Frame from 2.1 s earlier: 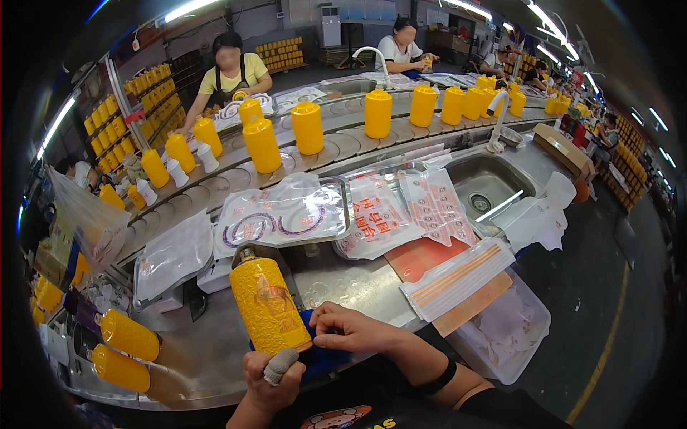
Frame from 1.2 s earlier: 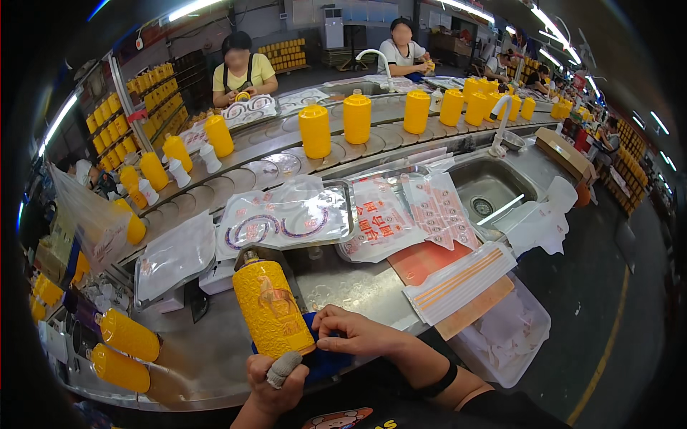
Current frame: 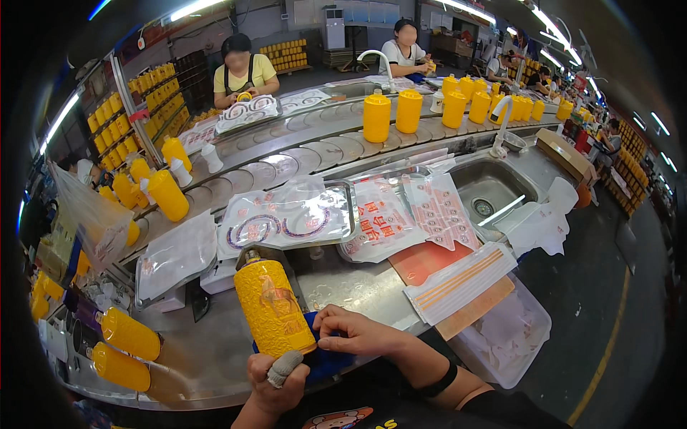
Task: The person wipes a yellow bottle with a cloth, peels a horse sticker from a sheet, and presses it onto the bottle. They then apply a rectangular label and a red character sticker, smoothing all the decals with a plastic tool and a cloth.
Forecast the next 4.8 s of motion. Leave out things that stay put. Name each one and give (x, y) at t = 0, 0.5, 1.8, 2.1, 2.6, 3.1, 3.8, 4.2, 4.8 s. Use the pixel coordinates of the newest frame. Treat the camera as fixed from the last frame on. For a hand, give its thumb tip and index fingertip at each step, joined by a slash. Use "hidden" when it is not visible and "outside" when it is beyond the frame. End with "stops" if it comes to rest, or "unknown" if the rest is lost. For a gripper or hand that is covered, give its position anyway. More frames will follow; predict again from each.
amber plastic scraper card: hidden hidden (341, 333) (339, 332) (335, 335) (341, 338) (327, 356) stops
left hand: (302, 373)/(305, 371) (298, 373)/(301, 371) (289, 359)/(251, 325) (285, 358)/(244, 323) (291, 359)/(243, 322) (297, 359)/(247, 318) (285, 350)/(253, 315) (287, 350)/(257, 317) (286, 350)/(258, 318)
right hand: (322, 348)/(327, 344) (319, 349)/(325, 346) (322, 346)/(330, 345) (319, 346)/(328, 345) (316, 348)/(325, 346) (338, 330)/(329, 321) (319, 342)/(314, 335) stops

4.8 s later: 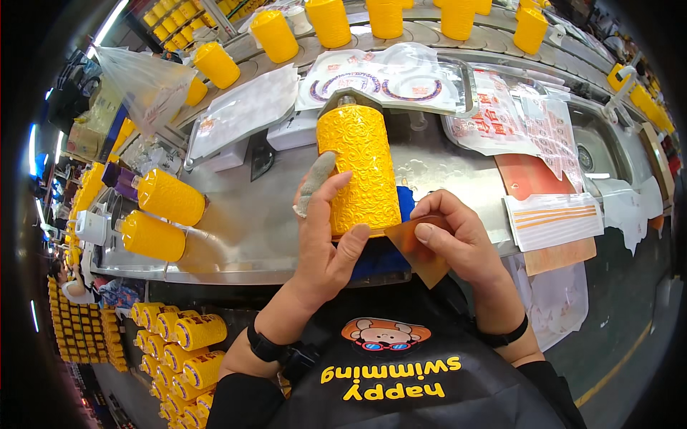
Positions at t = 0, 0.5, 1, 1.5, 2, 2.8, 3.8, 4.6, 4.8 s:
amber plastic scraper card: (423, 249) (420, 248) (433, 246) (423, 235) (386, 244) (390, 241) (421, 240) (380, 163) (396, 173)
left hand: (372, 227)/(347, 177) (358, 225)/(333, 182) (369, 251)/(385, 248) (353, 255)/(364, 248) (365, 228)/(354, 186) (368, 234)/(335, 179) (357, 234)/(315, 182) (354, 226)/(338, 159) (339, 207)/(345, 157)
right hand: (420, 229)/(416, 218) (419, 229)/(414, 218) (431, 226)/(426, 214) (422, 234)/(427, 216) (403, 257)/(395, 247) (408, 252)/(401, 245) (419, 247)/(419, 235) (383, 138)/(384, 138) (394, 149)/(392, 152)

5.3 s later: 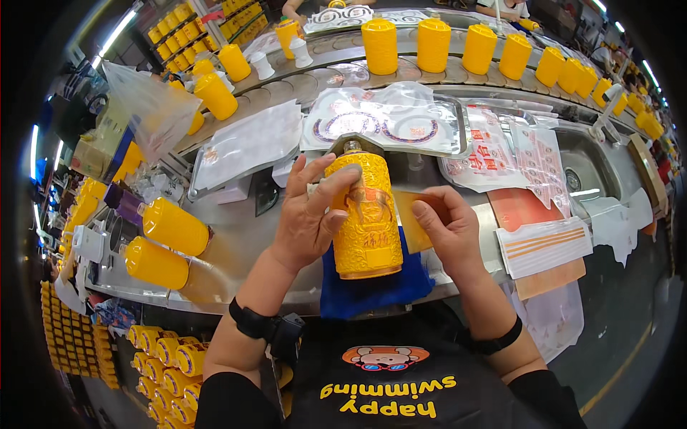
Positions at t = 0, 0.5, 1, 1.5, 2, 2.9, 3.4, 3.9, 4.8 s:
yellow embossed bottle with horse decal: (363, 213) (361, 213) (363, 212) (363, 214) (358, 220) (356, 239) (356, 235) (354, 229) (364, 211)
amber plastic scraper card: (414, 220) (381, 265) (454, 234) hidden hidden hidden hidden hidden hidden
red character sticker: hidden hidden hidden hidden hidden (485, 154) (484, 153) (499, 104) (428, 176)
left hand: (349, 216)/(352, 176) (351, 282)/(323, 219) (375, 271)/(344, 214) (374, 275)/(339, 215) (364, 279)/(326, 219) (363, 300)/(326, 231) (363, 295)/(324, 228) (362, 285)/(324, 225) (379, 214)/(369, 179)
right hand: (411, 207)/(413, 201) (391, 276)/(382, 268) (463, 218)/(462, 208) (504, 186)/(487, 176) (513, 136)/(496, 135) (477, 113)/(480, 105) (476, 109)/(478, 106) (504, 98)/(509, 101) (454, 161)/(458, 150)

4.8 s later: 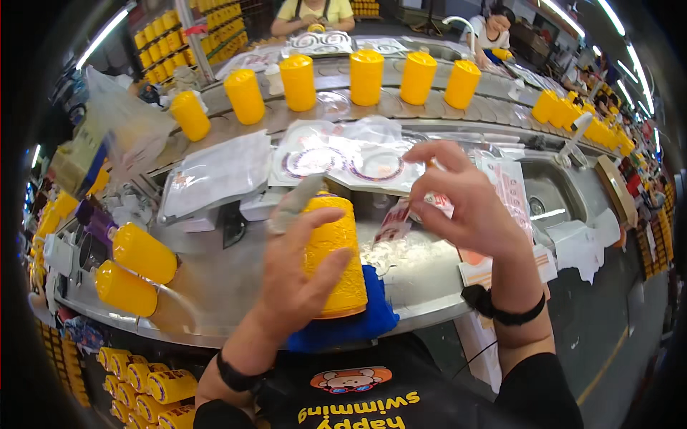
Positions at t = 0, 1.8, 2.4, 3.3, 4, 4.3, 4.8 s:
red character sticker: (394, 222) (361, 274) (362, 270) (325, 238) (326, 244) stops
left hand: (345, 259)/(336, 224) (357, 273)/(351, 261) (352, 270)/(351, 262) (300, 245)/(297, 215) (326, 257)/(298, 216) (318, 254)/(297, 215) (316, 254)/(296, 216)
right hand: (419, 207)/(424, 198) (363, 282)/(372, 271) (366, 282)/(373, 267) (337, 210)/(346, 206) (341, 210)/(344, 200) (349, 247)/(354, 205) (351, 252)/(355, 205)

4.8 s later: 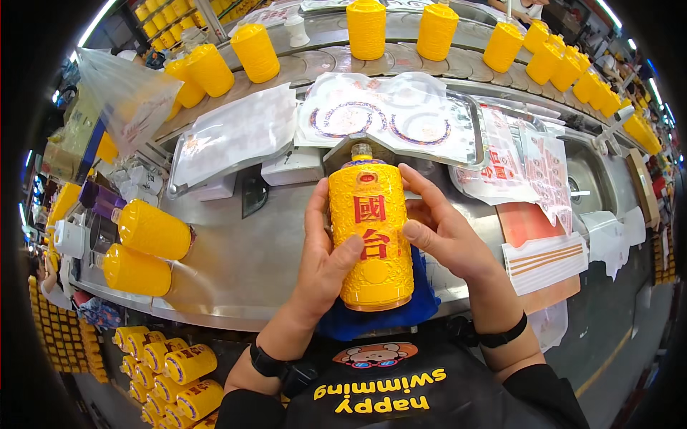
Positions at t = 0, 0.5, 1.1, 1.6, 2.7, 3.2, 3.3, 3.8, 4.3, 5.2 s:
amber plastic scraper card: (420, 214) (419, 217) (419, 220) hidden (446, 195) (417, 189) (416, 189) (428, 177) hidden hidden
left hand: (359, 235)/(330, 184) (363, 236)/(331, 182) (358, 235)/(329, 183) (354, 182)/(349, 162) (362, 182)/(356, 164) (365, 180)/(356, 164) (362, 181)/(354, 163) stops

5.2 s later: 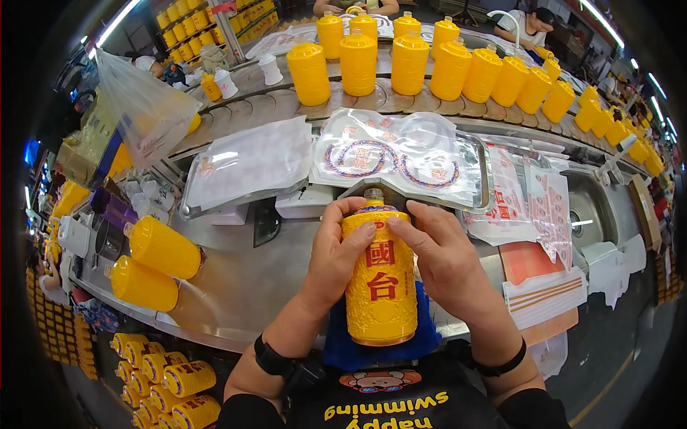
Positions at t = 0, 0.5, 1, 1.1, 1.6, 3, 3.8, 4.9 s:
amber plastic scraper card: hidden hidden hidden hidden hidden hidden (366, 203) (359, 340)
left hand: (370, 225)/(367, 204) (353, 227)/(357, 204) (367, 279)/(341, 221) (365, 277)/(340, 220) (369, 279)/(343, 221) (370, 276)/(343, 223) (378, 281)/(345, 227) (333, 275)/(321, 226)
right hand: (415, 251)/(393, 220) (429, 265)/(417, 229) (404, 286)/(409, 239) (410, 283)/(409, 240) (410, 278)/(407, 239) (412, 279)/(417, 233) (384, 211)/(392, 196) (378, 340)/(376, 330)

